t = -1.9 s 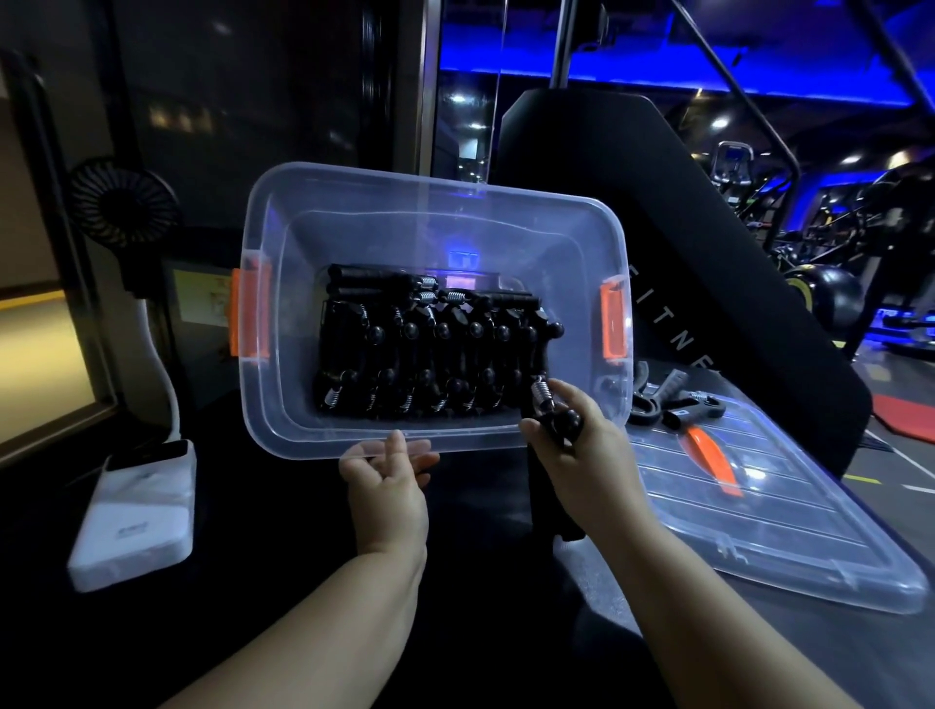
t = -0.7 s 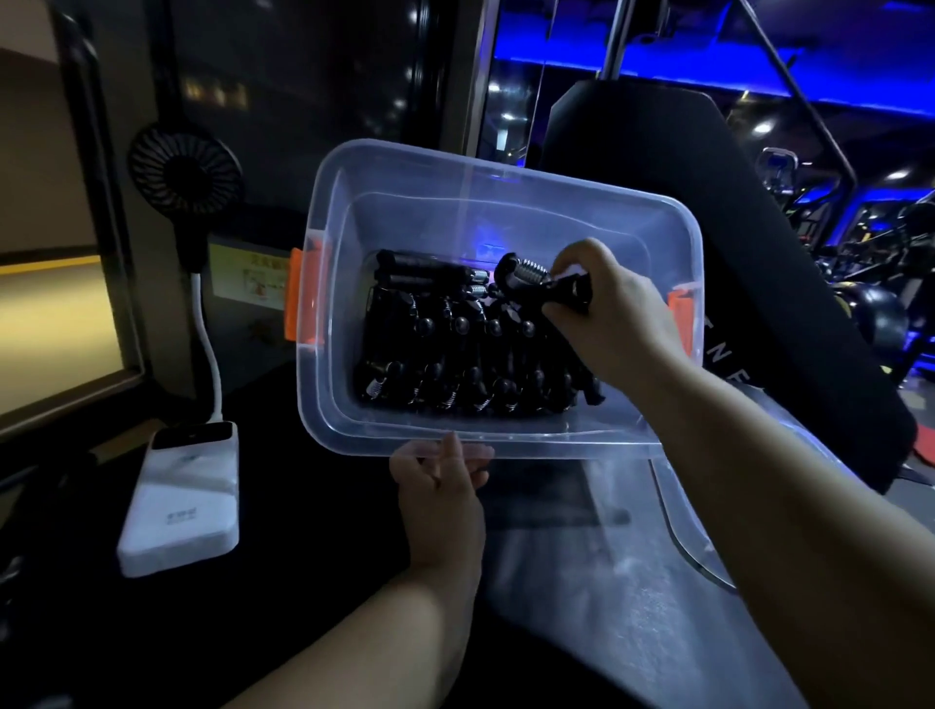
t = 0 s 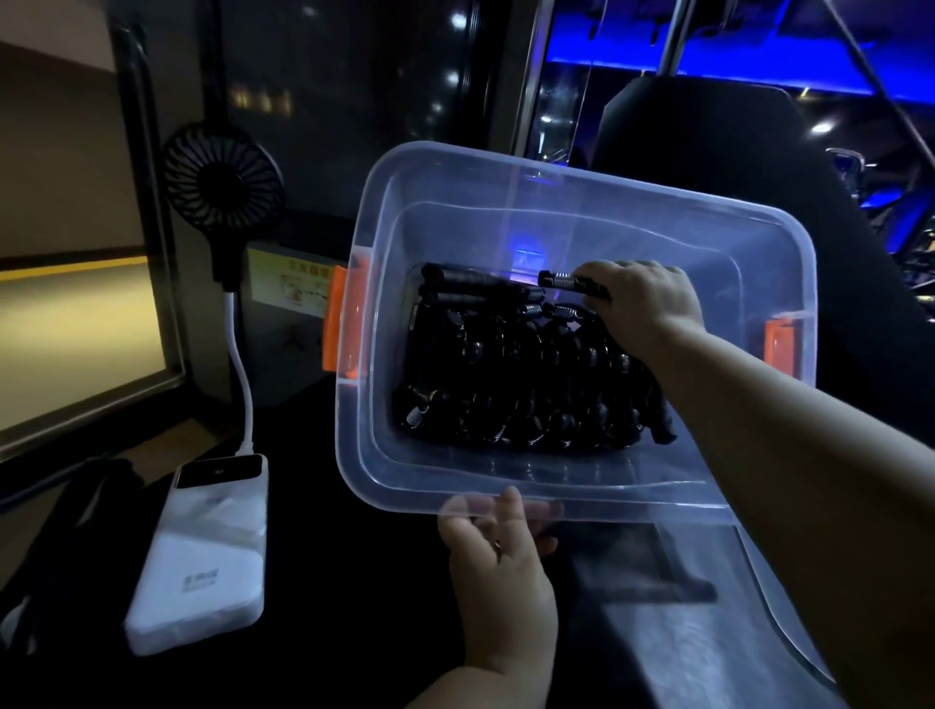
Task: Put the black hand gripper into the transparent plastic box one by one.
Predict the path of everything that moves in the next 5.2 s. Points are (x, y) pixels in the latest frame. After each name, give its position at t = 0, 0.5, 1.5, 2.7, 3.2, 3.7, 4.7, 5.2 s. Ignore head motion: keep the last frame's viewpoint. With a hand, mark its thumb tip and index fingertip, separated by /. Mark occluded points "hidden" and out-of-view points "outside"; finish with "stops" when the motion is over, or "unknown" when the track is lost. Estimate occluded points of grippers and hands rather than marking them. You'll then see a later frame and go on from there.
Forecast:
black hand gripper: (592, 288) (600, 294) (616, 305) stops
black hand gripper: hidden hidden hidden (795, 462) (786, 467) (801, 520) (835, 520) (909, 495)
left hand: (503, 488)/(501, 496) (503, 489)/(499, 492) (497, 478)/(498, 487) (500, 478)/(499, 479) (498, 478)/(496, 485) (499, 481)/(493, 478) (500, 482)/(494, 482) (499, 482)/(495, 486)
right hand: (582, 290)/(577, 271) (585, 293)/(589, 282) (609, 306)/(625, 273) (770, 485)/(774, 457) (750, 491)/(762, 488) (772, 526)/(817, 552) (850, 522)/(855, 508) outside

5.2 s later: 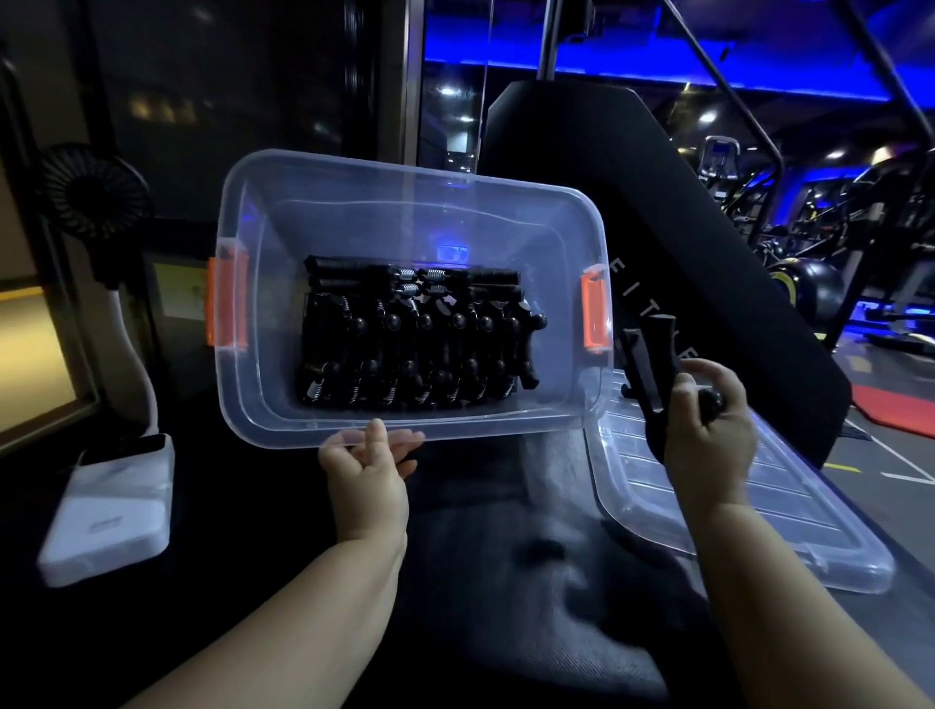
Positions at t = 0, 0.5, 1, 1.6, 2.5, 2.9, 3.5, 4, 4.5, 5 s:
black hand gripper: (665, 387) (557, 399) (507, 384) (482, 396) (434, 307) (391, 258) (361, 258) stops
right hand: (686, 376)/(678, 368) (561, 384)/(567, 393) (501, 387)/(493, 366) (447, 412)/(463, 402) (412, 318)/(399, 290) (370, 266)/(366, 239) (346, 258)/(351, 245) (353, 260)/(359, 245) (346, 265)/(371, 240) (496, 331)/(518, 323)

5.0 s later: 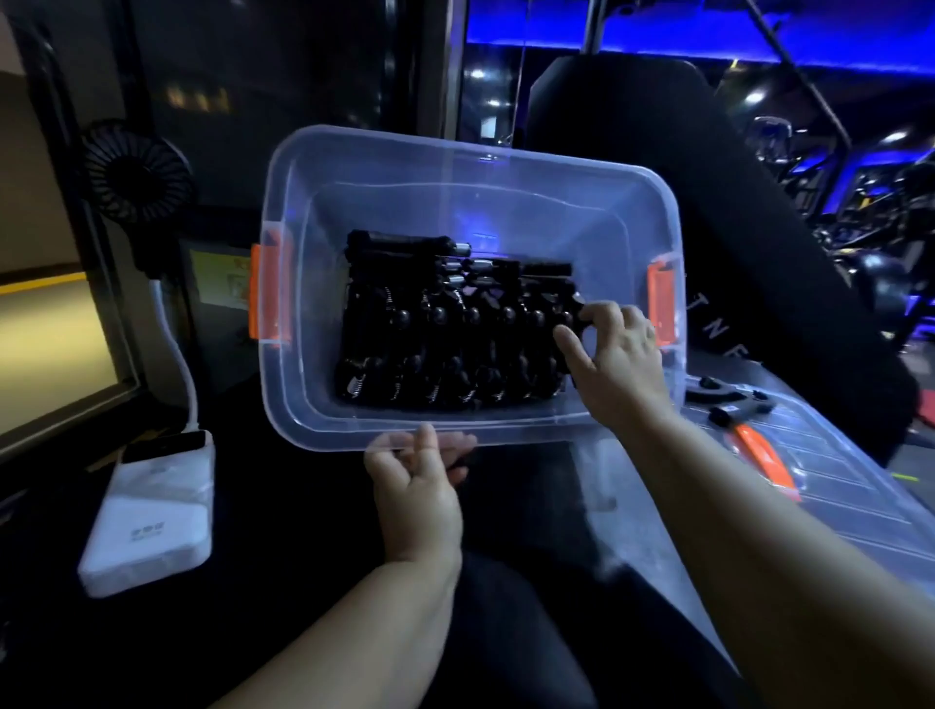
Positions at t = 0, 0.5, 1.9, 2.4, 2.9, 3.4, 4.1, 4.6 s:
black hand gripper: (729, 401) (745, 402) (732, 406) (740, 445) (733, 451) (731, 457) (741, 463) (724, 475)
right hand: (560, 330)/(582, 320) (710, 399)/(712, 393) (681, 412)/(715, 422) (722, 427)/(753, 477) (699, 452)/(743, 457) (741, 484)/(753, 431) (717, 489)/(752, 456) (703, 477)/(706, 462)

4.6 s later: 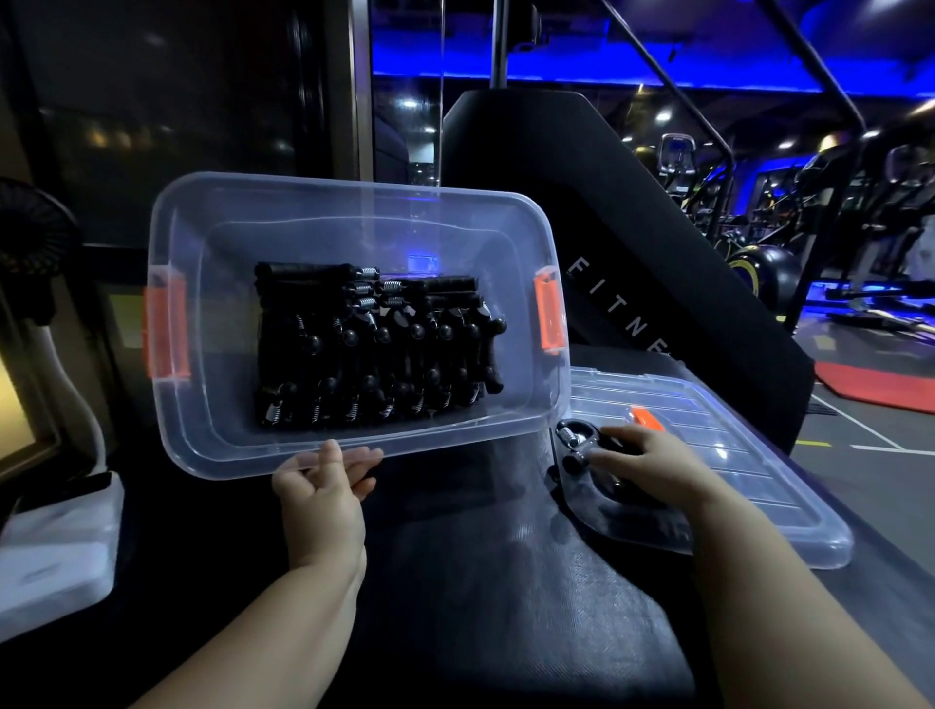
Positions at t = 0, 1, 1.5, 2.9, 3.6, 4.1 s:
black hand gripper: (596, 450) (573, 465) (544, 478) (407, 273) stops
right hand: (580, 454)/(589, 443) (553, 512)/(555, 433) (547, 489)/(506, 459) (404, 282)/(388, 254) (406, 281)/(413, 265) (394, 286)/(415, 252)

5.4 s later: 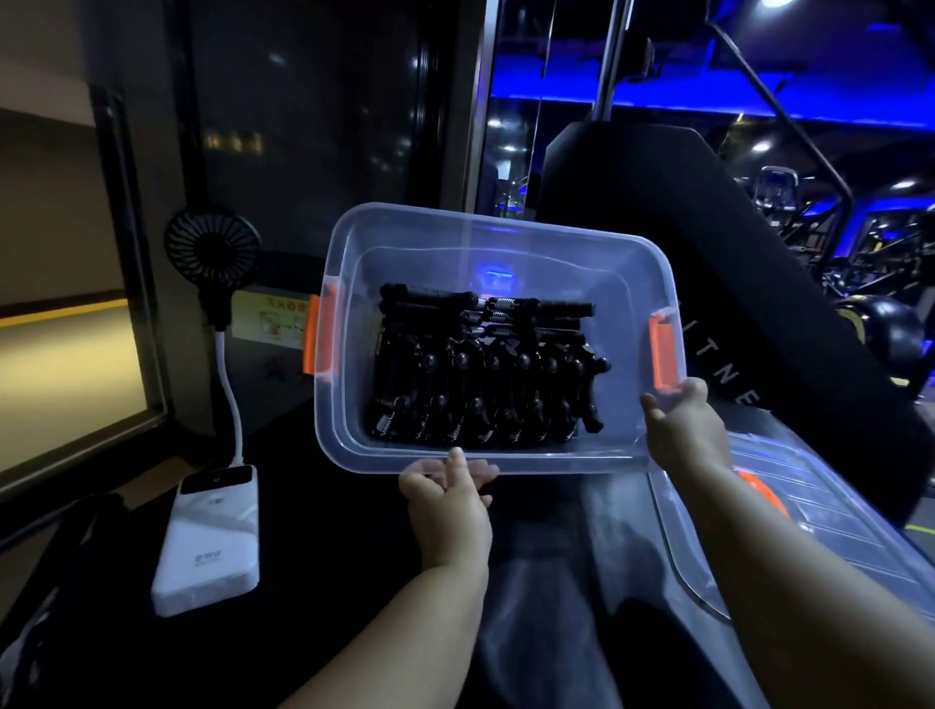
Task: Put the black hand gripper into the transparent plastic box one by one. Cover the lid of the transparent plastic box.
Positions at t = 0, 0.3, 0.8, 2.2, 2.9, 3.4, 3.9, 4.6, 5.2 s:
transparent plastic box: (497, 344) (500, 339) (498, 341) (554, 374) (552, 368) (542, 379) (539, 359) (545, 332) (534, 337)
left hand: (448, 450)/(447, 457) (454, 437)/(403, 445) (334, 363)/(315, 366) (380, 276)/(358, 302) (406, 261)/(391, 299) (412, 285)/(399, 310) (421, 278)/(405, 311) (445, 270)/(422, 275) (829, 312)/(789, 325)
right hand: (650, 397)/(673, 398) (639, 392)/(655, 394) (640, 397)/(645, 401) (753, 379)/(800, 414) (690, 309)/(723, 358) (675, 345)/(699, 339) (673, 327)/(680, 360) (684, 307)/(700, 344) (846, 370)/(850, 400)

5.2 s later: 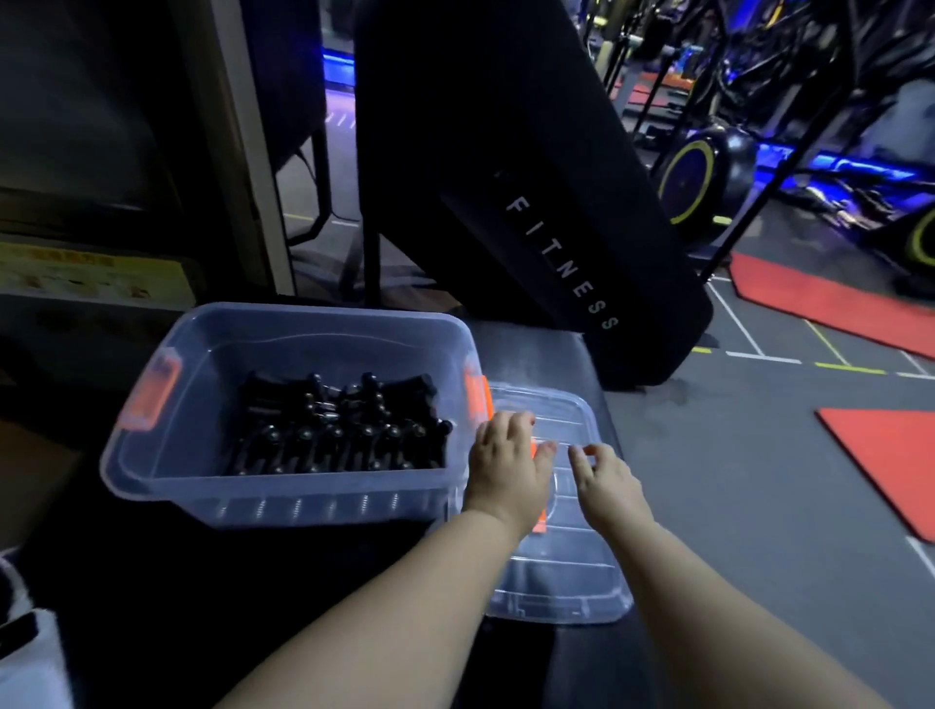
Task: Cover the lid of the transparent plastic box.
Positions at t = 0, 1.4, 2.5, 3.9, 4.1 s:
transparent lid with orange handle: (541, 504) (588, 501) (471, 279) (343, 398) (347, 401)
left hand: (550, 442)/(531, 427) (541, 497)/(511, 493) (439, 330)/(386, 343) (133, 418)/(126, 449) (139, 406)/(128, 449)
right hand: (573, 446)/(579, 452) (649, 536)/(705, 534) (563, 343)/(608, 361) (461, 372)/(487, 355) (467, 375)/(486, 356)

